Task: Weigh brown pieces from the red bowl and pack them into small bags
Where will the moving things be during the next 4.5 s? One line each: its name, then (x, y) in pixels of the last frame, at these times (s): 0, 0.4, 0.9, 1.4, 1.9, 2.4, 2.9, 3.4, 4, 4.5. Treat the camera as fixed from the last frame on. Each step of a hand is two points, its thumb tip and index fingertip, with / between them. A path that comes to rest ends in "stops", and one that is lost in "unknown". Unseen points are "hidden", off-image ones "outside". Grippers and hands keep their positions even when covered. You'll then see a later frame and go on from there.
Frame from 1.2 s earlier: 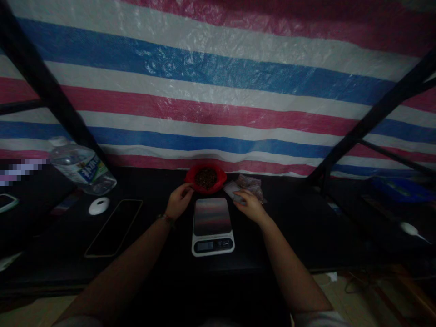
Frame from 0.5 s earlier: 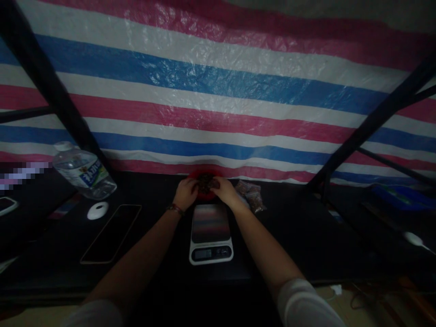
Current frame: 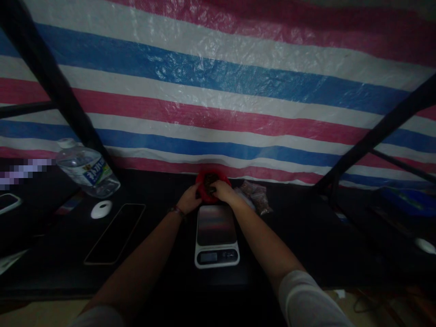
handful of brown pieces: hidden hidden hidden (211, 184) (235, 195) (236, 200) (238, 199) stops
handful of brown pieces: hidden hidden hidden hidden hidden hidden hidden hidden (211, 185) (216, 208)
left hand: (203, 198)/(204, 184) (201, 192)/(202, 183) (200, 188)/(201, 186) (196, 192)/(198, 190) (194, 186)/(201, 185) unknown
right hand: (214, 193)/(210, 190) (211, 193)/(205, 190) (211, 193)/(205, 186) (213, 189)/(213, 180) (230, 201)/(231, 192) (236, 206)/(235, 196) (239, 206)/(237, 192) (238, 204)/(239, 190) stops

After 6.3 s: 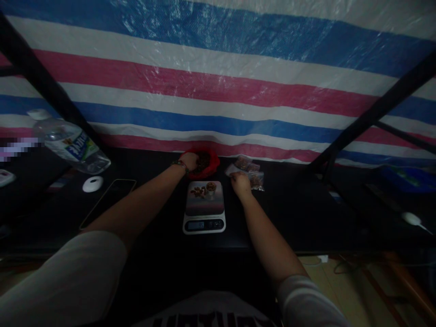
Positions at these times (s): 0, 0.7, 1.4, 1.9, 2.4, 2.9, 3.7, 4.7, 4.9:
small clear zip bag: hidden hidden (233, 171) (233, 172) (232, 171) (236, 165) (207, 170) (199, 159) (198, 172)
left hand: (199, 165)/(197, 164) (199, 164)/(200, 163) (200, 176)/(203, 175) (202, 200)/(205, 198) (199, 194)/(201, 194) (202, 170)/(206, 162) (200, 179)/(203, 169) (197, 175)/(198, 174) (198, 177)/(200, 177)
right hand: (232, 179)/(229, 176) (233, 176)/(231, 175) (233, 176)/(231, 174) (234, 177)/(231, 175) (234, 176)/(232, 175) (236, 171)/(234, 170) (213, 171)/(208, 170) (198, 178)/(197, 170) (200, 180)/(196, 172)

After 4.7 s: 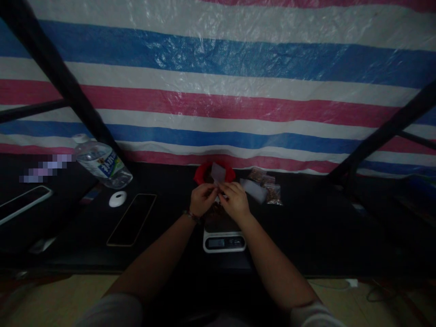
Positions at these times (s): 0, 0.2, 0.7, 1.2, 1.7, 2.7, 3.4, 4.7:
small clear zip bag: (218, 174) (218, 187) (219, 197) (219, 194) (214, 187) (216, 196) (212, 189) (215, 193)
left hand: (216, 191)/(217, 189) (219, 193)/(220, 193) (218, 192)/(218, 194) (218, 196)/(217, 200) (223, 196)/(223, 199) (220, 204)/(225, 185) (217, 200)/(217, 183) (219, 200)/(218, 186)
right hand: (218, 194)/(216, 186) (220, 195)/(215, 187) (222, 193)/(218, 192) (225, 191)/(225, 194) (227, 193)/(218, 189) (222, 196)/(217, 196) (232, 210)/(228, 190) (229, 200)/(222, 185)

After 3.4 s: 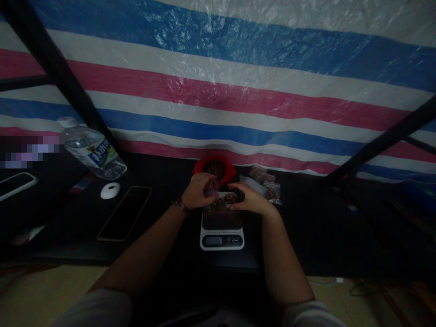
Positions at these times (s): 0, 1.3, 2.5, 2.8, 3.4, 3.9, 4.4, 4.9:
handful of brown pieces: (217, 203) (217, 203) (219, 204) (219, 204) (220, 199) (215, 192) hidden hidden
right hand: (232, 207)/(228, 187) (229, 197)/(223, 181) (212, 208)/(207, 205) (219, 216)/(214, 205) (223, 201)/(219, 202) (216, 195)/(212, 192) (219, 189)/(210, 191) (254, 191)/(247, 186)

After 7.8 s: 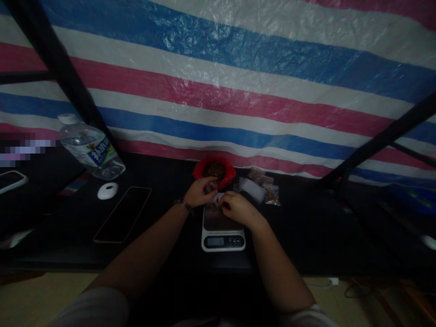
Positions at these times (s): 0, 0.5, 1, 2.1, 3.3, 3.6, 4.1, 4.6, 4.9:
small clear zip bag: (211, 186) (211, 190) (207, 181) (212, 190) (225, 189) (224, 191) stops
left hand: (216, 192)/(218, 180) (217, 196)/(221, 185) (213, 185)/(213, 175) (217, 196)/(221, 180) (223, 196)/(222, 195) (224, 196)/(223, 193) (220, 187)/(220, 187) (219, 185)/(215, 188) (217, 183)/(215, 185)
right hand: (224, 206)/(219, 208) (216, 189)/(212, 187) (213, 210)/(210, 204) (217, 191)/(212, 189) (235, 182)/(232, 183) (230, 184)/(230, 184) (227, 186)/(226, 186) (229, 185)/(228, 186) (231, 184)/(230, 185)

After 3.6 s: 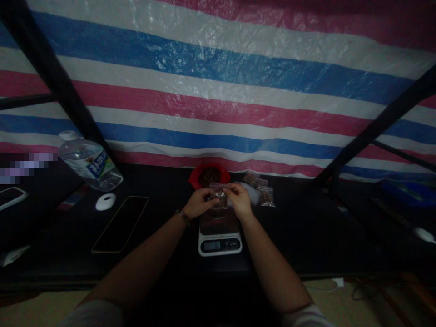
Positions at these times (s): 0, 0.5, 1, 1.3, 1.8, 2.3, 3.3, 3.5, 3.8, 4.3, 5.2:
small clear zip bag: (219, 196) (215, 199) (216, 199) (217, 198) (218, 197) (216, 200) (226, 197) (266, 189) (269, 193) (279, 196) (279, 196)
left hand: (218, 201)/(217, 198) (214, 192)/(215, 192) (212, 190)/(210, 193) (211, 188)/(210, 190) (213, 189)/(213, 189) (215, 193)/(215, 193) (215, 193)/(215, 189) (207, 186)/(209, 182) (202, 184)/(204, 182) (203, 184)/(209, 179) (190, 181)/(189, 172)
right hand: (224, 189)/(224, 189) (221, 191)/(220, 191) (222, 190)/(222, 191) (224, 188)/(223, 189) (225, 188)/(225, 190) (220, 192)/(220, 192) (237, 187)/(234, 193) (278, 177)/(271, 184) (275, 182)/(277, 182) (233, 196)/(227, 188) (228, 177)/(228, 176)

